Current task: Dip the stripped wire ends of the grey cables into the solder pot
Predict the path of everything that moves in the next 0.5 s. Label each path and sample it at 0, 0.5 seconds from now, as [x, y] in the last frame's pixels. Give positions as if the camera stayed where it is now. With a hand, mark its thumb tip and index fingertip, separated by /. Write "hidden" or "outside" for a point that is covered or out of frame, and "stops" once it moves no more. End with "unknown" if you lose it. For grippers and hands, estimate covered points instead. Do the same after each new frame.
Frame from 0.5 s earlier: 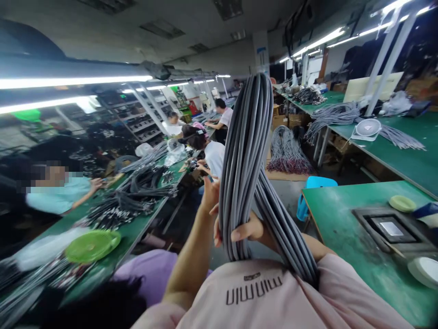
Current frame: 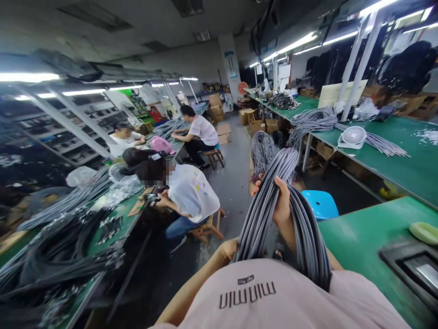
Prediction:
bundle of long grey cables: [277, 178] [279, 148]
right hand: [277, 179]/[265, 180] [284, 153]/[272, 155]

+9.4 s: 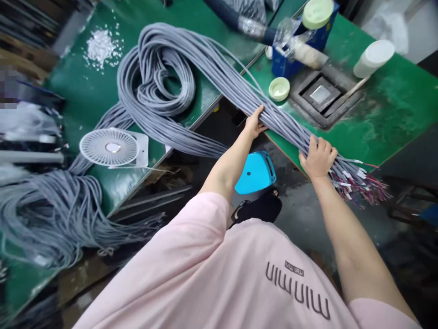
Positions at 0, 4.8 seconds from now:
left hand: [262, 106]/[263, 110] [117, 100]/[118, 90]

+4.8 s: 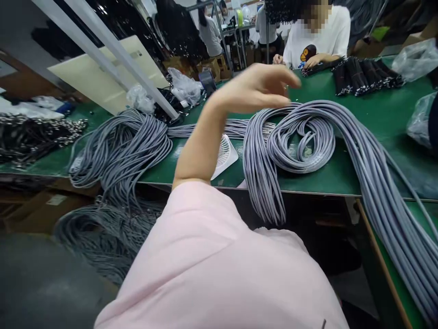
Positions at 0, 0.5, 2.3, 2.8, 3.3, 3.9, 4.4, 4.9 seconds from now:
left hand: [263, 131]/[265, 121] [224, 135]/[219, 134] outside outside outside outside [434, 267]/outside [433, 268]/outside

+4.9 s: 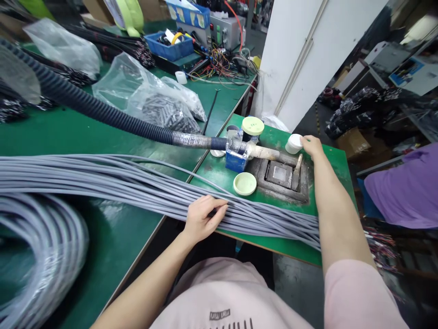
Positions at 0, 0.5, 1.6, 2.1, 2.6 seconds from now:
flat wooden scraper stick: [297, 171] [297, 172] [318, 161] stops
right hand: [300, 138]/[301, 138] [299, 157]/[305, 158] [330, 150]/[328, 151] [326, 149]/[325, 150] [328, 150]/[328, 152]

